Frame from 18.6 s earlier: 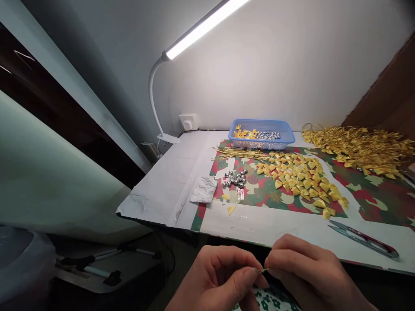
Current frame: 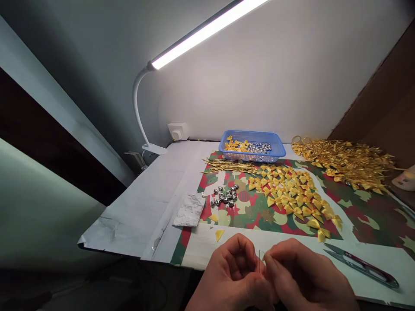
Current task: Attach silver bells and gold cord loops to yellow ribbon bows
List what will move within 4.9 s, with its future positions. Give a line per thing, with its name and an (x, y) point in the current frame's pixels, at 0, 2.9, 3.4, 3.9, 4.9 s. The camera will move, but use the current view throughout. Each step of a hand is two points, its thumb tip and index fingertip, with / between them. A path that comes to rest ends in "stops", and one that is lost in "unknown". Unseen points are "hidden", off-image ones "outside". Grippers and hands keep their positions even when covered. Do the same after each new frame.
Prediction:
sewing needle: (259, 260) (256, 252) hidden hidden hidden
thin yellow thread: hidden (258, 248) (258, 244) (258, 242) (258, 239)
left hand: (274, 284)/(253, 267) (249, 246)/(260, 255) (250, 247)/(262, 252) (252, 252)/(252, 236) (247, 227)/(257, 236)

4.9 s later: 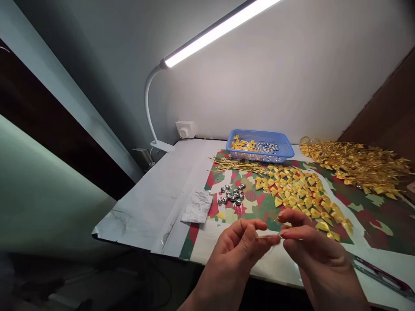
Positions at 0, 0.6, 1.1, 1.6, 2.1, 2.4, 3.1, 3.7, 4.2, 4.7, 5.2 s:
sewing needle: hidden (242, 213) (243, 215) (257, 224) (273, 234) (276, 235) (284, 238) (339, 226) (381, 218) hidden hidden
thin yellow thread: (270, 236) (275, 211) (306, 214) (315, 232) (276, 241) (280, 237) (283, 254) (281, 251) (303, 246) (311, 228) (347, 226)
left hand: (258, 224)/(268, 233) (242, 209)/(238, 222) (246, 209)/(242, 223) (263, 213)/(257, 228) (264, 213)/(272, 231) (277, 233)/(275, 230) (285, 251)/(277, 260) (279, 241)/(268, 264) (259, 226)/(253, 242) (261, 226)/(253, 232) (241, 207)/(249, 209)
right hand: (287, 240)/(288, 242) (347, 187)/(354, 193) unknown

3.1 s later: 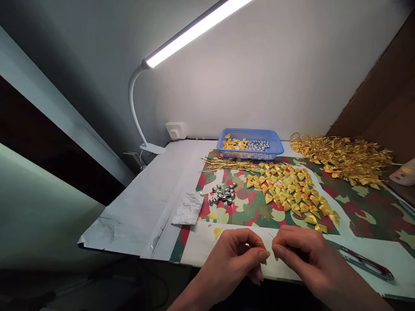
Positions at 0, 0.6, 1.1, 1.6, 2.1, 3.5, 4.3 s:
sewing needle: (272, 236) (324, 221) (363, 210) hidden hidden hidden hidden
thin yellow thread: (270, 252) (268, 249) (289, 243) (297, 225) (326, 221) (307, 195) hidden
left hand: (271, 250)/(264, 259) (266, 240)/(255, 264) (244, 227)/(238, 243) (246, 227)/(239, 232) (230, 208)/(237, 209) (233, 210)/(217, 211) (242, 260)/(248, 232)
right hand: (270, 244)/(284, 270) (272, 249)/(279, 267) (387, 204)/(387, 206) outside/(414, 199) outside outside unknown

